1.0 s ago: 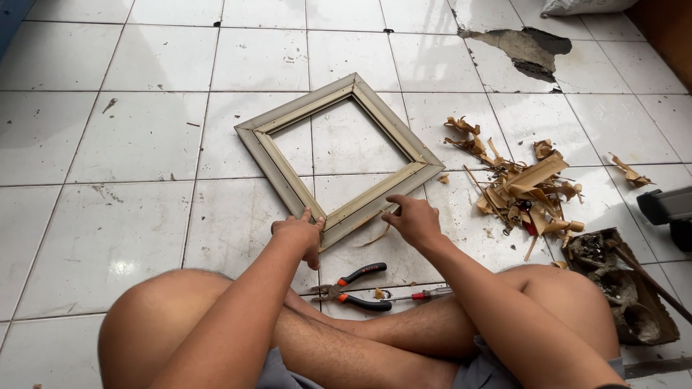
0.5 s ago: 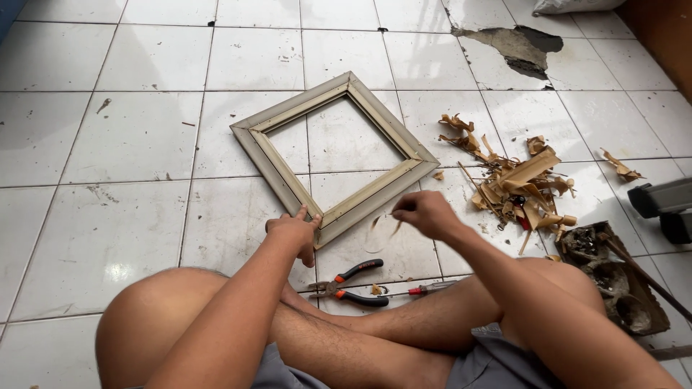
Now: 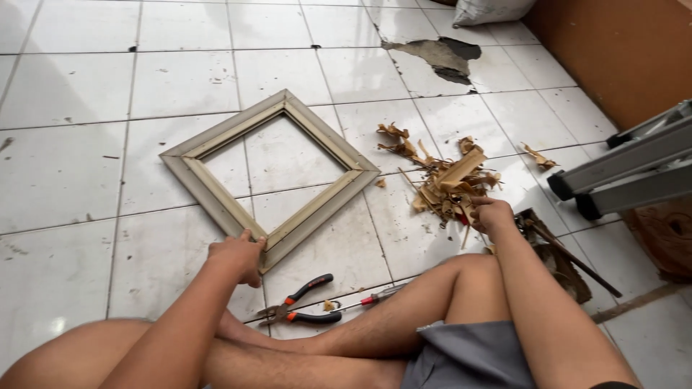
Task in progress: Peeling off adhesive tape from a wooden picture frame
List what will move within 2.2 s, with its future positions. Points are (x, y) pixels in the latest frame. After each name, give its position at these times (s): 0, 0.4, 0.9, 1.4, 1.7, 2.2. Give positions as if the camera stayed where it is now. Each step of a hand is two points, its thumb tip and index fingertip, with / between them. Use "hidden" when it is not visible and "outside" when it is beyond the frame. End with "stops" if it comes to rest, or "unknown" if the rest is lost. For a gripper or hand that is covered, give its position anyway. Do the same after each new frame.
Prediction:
wooden picture frame: (271, 175) (275, 178) (257, 177) (247, 185) (249, 185) (253, 187)
left hand: (255, 284)/(261, 244) (244, 254)/(268, 225) (282, 268)/(275, 230) (273, 257)/(277, 230) (286, 257)/(288, 231) (289, 259)/(290, 232)
right hand: (476, 209)/(473, 201) (476, 198)/(485, 213) (437, 190)/(440, 201) (331, 245)/(328, 239) (312, 254)/(313, 247) (340, 228)/(349, 235)

